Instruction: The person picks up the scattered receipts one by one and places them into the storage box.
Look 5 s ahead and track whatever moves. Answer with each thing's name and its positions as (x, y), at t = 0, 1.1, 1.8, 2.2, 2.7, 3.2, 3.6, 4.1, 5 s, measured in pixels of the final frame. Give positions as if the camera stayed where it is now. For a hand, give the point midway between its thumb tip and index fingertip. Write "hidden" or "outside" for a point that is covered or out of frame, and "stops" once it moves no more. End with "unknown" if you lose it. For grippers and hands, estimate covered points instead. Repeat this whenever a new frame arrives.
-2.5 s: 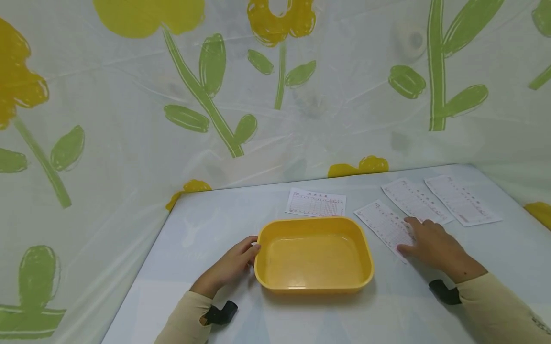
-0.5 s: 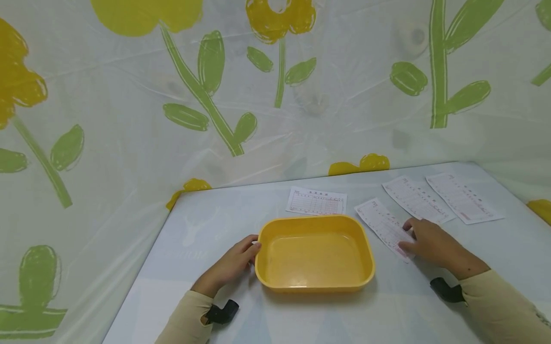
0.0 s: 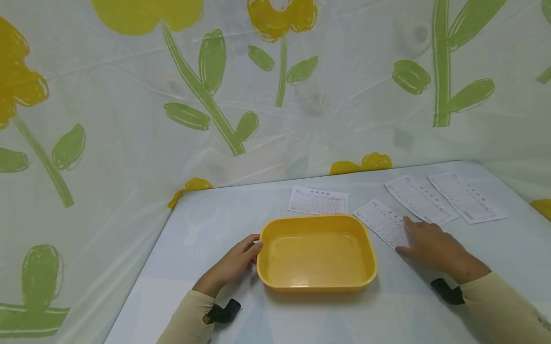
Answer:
white paper receipt with red print: (382, 225) (383, 223) (385, 221) (385, 220) (386, 210) (386, 205) (378, 206) (371, 213) (341, 234)
right hand: (403, 238) (399, 230) (406, 231) (407, 222) (414, 209) (416, 205) (412, 207) (404, 212) (371, 228)

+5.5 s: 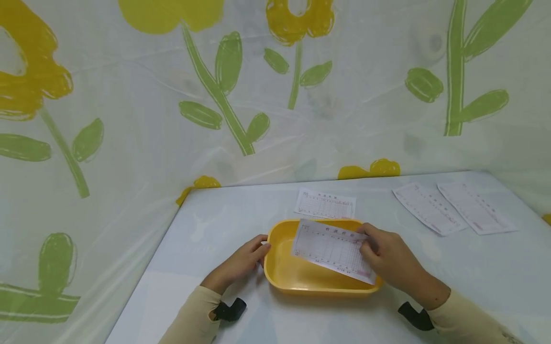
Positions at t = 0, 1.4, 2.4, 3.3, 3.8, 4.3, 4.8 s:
white paper receipt with red print: (335, 250) (323, 265) (324, 268) (325, 273) stops
right hand: (358, 241) (340, 253) (339, 258) (342, 265) (341, 265) (339, 261) (358, 221)

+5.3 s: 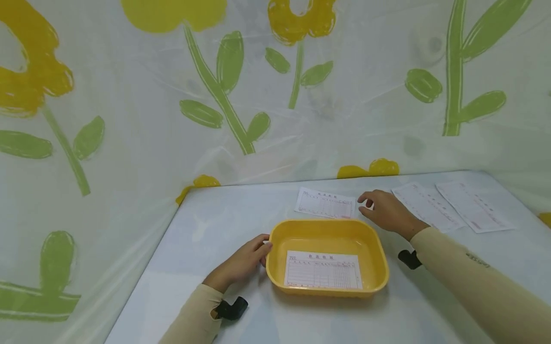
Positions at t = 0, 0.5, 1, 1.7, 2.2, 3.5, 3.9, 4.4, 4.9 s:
white paper receipt with red print: (325, 204) (325, 204) (325, 203) (326, 203) (326, 203) (332, 199) (342, 198) (348, 200) (357, 198)
right hand: (358, 209) (354, 206) (351, 206) (349, 209) (349, 209) (354, 202) (358, 205) (369, 206) (383, 203)

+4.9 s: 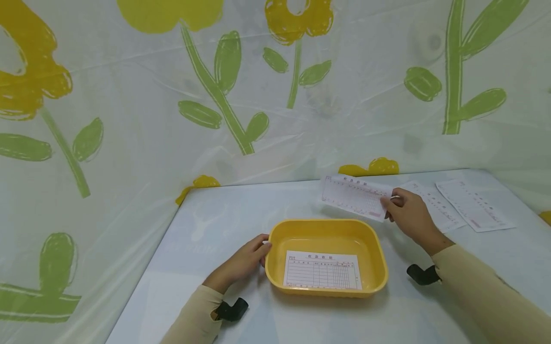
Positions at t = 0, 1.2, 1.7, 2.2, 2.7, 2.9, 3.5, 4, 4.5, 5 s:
white paper receipt with red print: (356, 198) (339, 213) (335, 220) (327, 229) (321, 238) (319, 241) (318, 253) (319, 255) (320, 259) (322, 263)
right hand: (382, 202) (372, 216) (367, 221) (359, 229) (351, 236) (349, 240) (348, 249) (343, 248) (344, 249) (347, 256)

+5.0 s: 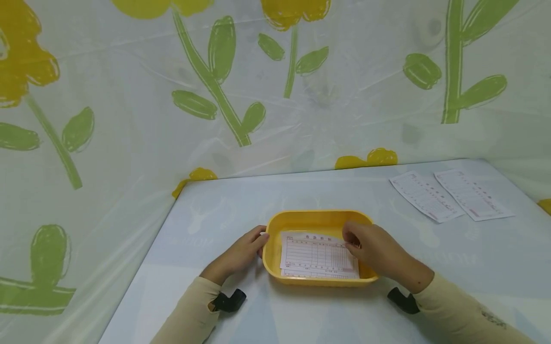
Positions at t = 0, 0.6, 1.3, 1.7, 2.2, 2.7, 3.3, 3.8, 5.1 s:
right hand: (344, 247) (344, 251) (341, 248) (337, 240) (357, 222) (381, 212) (405, 203) (428, 202) (436, 208)

